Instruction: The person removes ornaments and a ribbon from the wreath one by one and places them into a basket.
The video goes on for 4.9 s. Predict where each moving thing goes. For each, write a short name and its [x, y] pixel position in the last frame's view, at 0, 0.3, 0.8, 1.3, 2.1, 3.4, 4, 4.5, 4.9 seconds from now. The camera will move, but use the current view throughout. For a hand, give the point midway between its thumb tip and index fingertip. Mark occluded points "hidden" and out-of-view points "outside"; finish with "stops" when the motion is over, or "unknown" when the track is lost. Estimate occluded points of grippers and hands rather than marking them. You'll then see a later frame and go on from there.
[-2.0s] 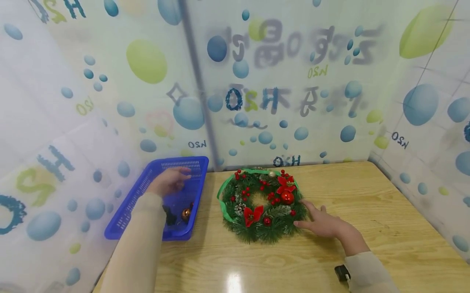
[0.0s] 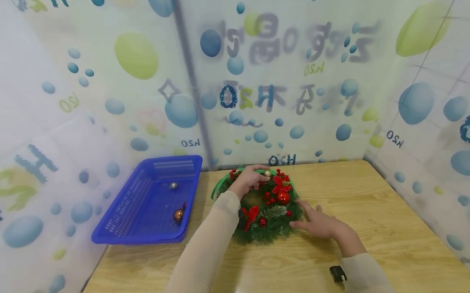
small gold ball ornament: [267, 173] [266, 172] [266, 168] [262, 162] [256, 160] [219, 147] [183, 150] [182, 171] [181, 189]
left hand: [267, 172] [266, 172] [265, 168] [261, 160] [255, 158] [217, 146] [182, 151] [180, 173] [179, 191]

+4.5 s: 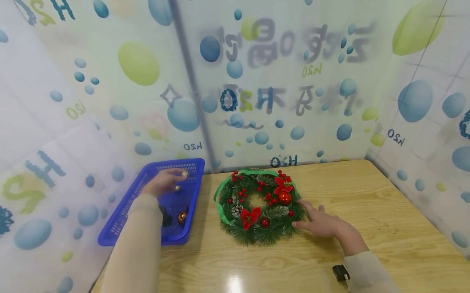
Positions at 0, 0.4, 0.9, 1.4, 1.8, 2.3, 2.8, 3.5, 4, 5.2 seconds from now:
small gold ball ornament: [184, 173] [184, 191] [186, 193] [188, 199] stops
left hand: [183, 175] [182, 193] [184, 195] [186, 197] [185, 198] [185, 202] [185, 196] [206, 151] [242, 151] [279, 193]

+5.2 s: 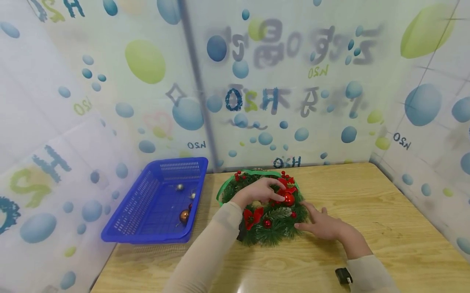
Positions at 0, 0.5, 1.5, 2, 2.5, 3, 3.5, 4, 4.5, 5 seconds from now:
large shiny red ball ornament: [289, 199] [289, 199] [288, 197] [287, 193] [286, 186] [279, 178] [265, 172] [252, 170] [238, 169] [221, 168]
left hand: [282, 194] [284, 198] [285, 198] [283, 193] [282, 186] [276, 177] [262, 171] [248, 169] [235, 168] [218, 166]

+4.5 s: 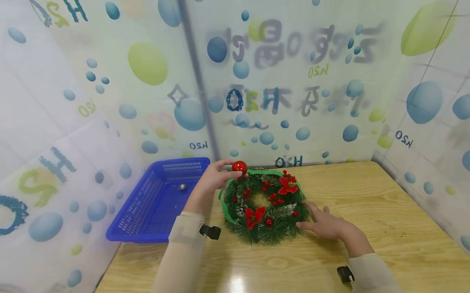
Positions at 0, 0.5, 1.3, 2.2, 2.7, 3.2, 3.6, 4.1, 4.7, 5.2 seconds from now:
large shiny red ball ornament: [239, 168] [224, 167] [188, 172] [164, 182] [173, 192] [179, 196] [179, 196] [185, 202] stops
left hand: [236, 167] [219, 166] [184, 174] [160, 183] [170, 194] [175, 196] [175, 196] [175, 191] [192, 177] [235, 184]

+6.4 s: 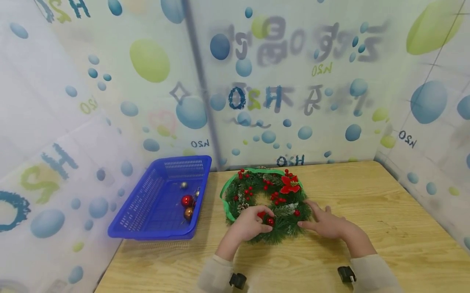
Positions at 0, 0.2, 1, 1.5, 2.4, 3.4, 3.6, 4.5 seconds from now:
small dark red ball ornament: [271, 221] [271, 222] [269, 211] [248, 194] [194, 183] [164, 181] [160, 180] [164, 189]
left hand: [271, 223] [271, 223] [270, 212] [247, 193] [191, 181] [162, 181] [159, 180] [163, 189]

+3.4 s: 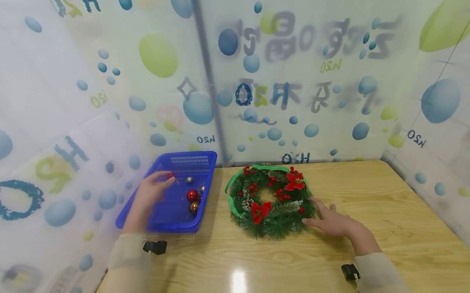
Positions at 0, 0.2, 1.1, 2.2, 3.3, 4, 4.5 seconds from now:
small dark red ball ornament: [170, 176] [166, 174] [170, 183] [170, 184] [169, 185] [174, 198] [174, 198]
left hand: [169, 175] [166, 175] [169, 184] [167, 184] [168, 185] [167, 185] [171, 172]

